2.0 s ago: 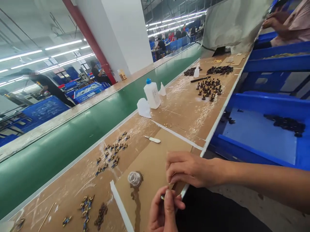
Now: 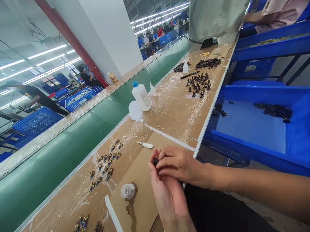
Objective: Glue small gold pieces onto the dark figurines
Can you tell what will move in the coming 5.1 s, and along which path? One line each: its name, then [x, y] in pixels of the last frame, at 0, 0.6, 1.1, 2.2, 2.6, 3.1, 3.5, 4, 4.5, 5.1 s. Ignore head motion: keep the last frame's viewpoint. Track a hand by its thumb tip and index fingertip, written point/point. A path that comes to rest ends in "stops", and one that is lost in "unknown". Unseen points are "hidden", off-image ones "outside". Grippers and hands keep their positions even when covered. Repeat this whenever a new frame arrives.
dark figurine: [155, 162] [151, 122] [149, 123] [170, 180] hidden hidden hidden hidden [164, 210] [151, 223]
small gold piece: hidden hidden hidden [170, 174] [167, 195] [164, 200] [164, 202] [166, 206] [163, 208] [156, 200]
left hand: [153, 162]/[155, 152] [148, 119]/[150, 121] [146, 116]/[146, 119] [170, 181]/[168, 180] [166, 196]/[167, 196] [166, 204]/[164, 203] [166, 208]/[166, 206] [166, 212]/[167, 210] [165, 214]/[165, 211] [154, 214]/[149, 213]
right hand: [160, 172]/[156, 172] [163, 128]/[161, 128] [162, 128]/[162, 130] [169, 170]/[171, 174] [167, 194]/[168, 195] [166, 199]/[165, 200] [166, 200]/[165, 201] [166, 203]/[165, 206] [166, 203]/[163, 210] [157, 195]/[156, 200]

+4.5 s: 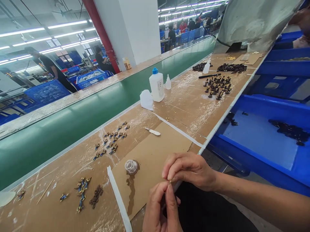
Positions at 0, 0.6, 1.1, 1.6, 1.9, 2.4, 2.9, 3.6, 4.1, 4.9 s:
dark figurine: [169, 184] [154, 192] [151, 193] [151, 195] [151, 196] [151, 196] [139, 195] [151, 180] stops
small gold piece: [170, 181] [163, 174] hidden hidden hidden hidden [127, 169] [153, 171] [152, 178] [152, 179]
left hand: [169, 188]/[171, 184] [158, 186]/[153, 184] [153, 189]/[150, 188] [154, 191]/[151, 188] [155, 191]/[151, 188] [155, 193]/[152, 188] [142, 193]/[137, 187] [151, 180]/[149, 176] [151, 180]/[151, 178] [149, 180]/[151, 178]
right hand: [173, 178]/[170, 183] [164, 170]/[163, 174] [132, 158]/[133, 160] [128, 160]/[129, 161] [127, 161]/[129, 161] [126, 161]/[129, 162] [127, 167]/[128, 169] [153, 168]/[153, 171] [154, 173]/[154, 177] [153, 173]/[152, 177]

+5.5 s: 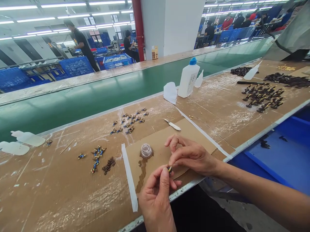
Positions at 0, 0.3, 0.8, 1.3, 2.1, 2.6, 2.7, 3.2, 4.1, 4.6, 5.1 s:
dark figurine: [170, 170] [170, 170] [171, 172] [170, 172] [171, 173] [163, 167] [164, 168] [171, 174] [177, 176] [180, 176] [181, 177]
small gold piece: [170, 168] [171, 169] [171, 169] [171, 170] [171, 171] [163, 165] [165, 166] [170, 171] [175, 173] [179, 174] [180, 175]
left hand: [168, 167]/[167, 167] [167, 167]/[167, 167] [168, 168]/[168, 168] [169, 169]/[169, 169] [170, 171]/[169, 170] [164, 171]/[157, 165] [163, 172]/[159, 167] [165, 172]/[164, 173] [180, 176]/[164, 173] [182, 174]/[174, 182] [186, 174]/[176, 184]
right hand: [174, 162]/[171, 166] [174, 163]/[171, 166] [176, 163]/[172, 168] [174, 165]/[171, 169] [175, 167]/[172, 170] [178, 164]/[170, 157] [180, 168]/[171, 162] [184, 176]/[177, 167] [182, 190]/[181, 154] [192, 195]/[186, 148] [186, 191]/[187, 151]

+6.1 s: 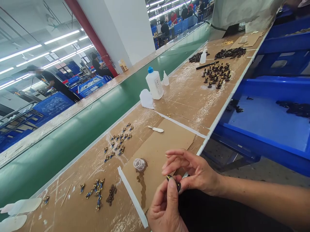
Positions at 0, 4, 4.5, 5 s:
dark figurine: hidden hidden [244, 119] [217, 149]
right hand: [177, 190]/[167, 154] [241, 54]/[237, 54] [241, 124]/[261, 87] [218, 152]/[217, 119]

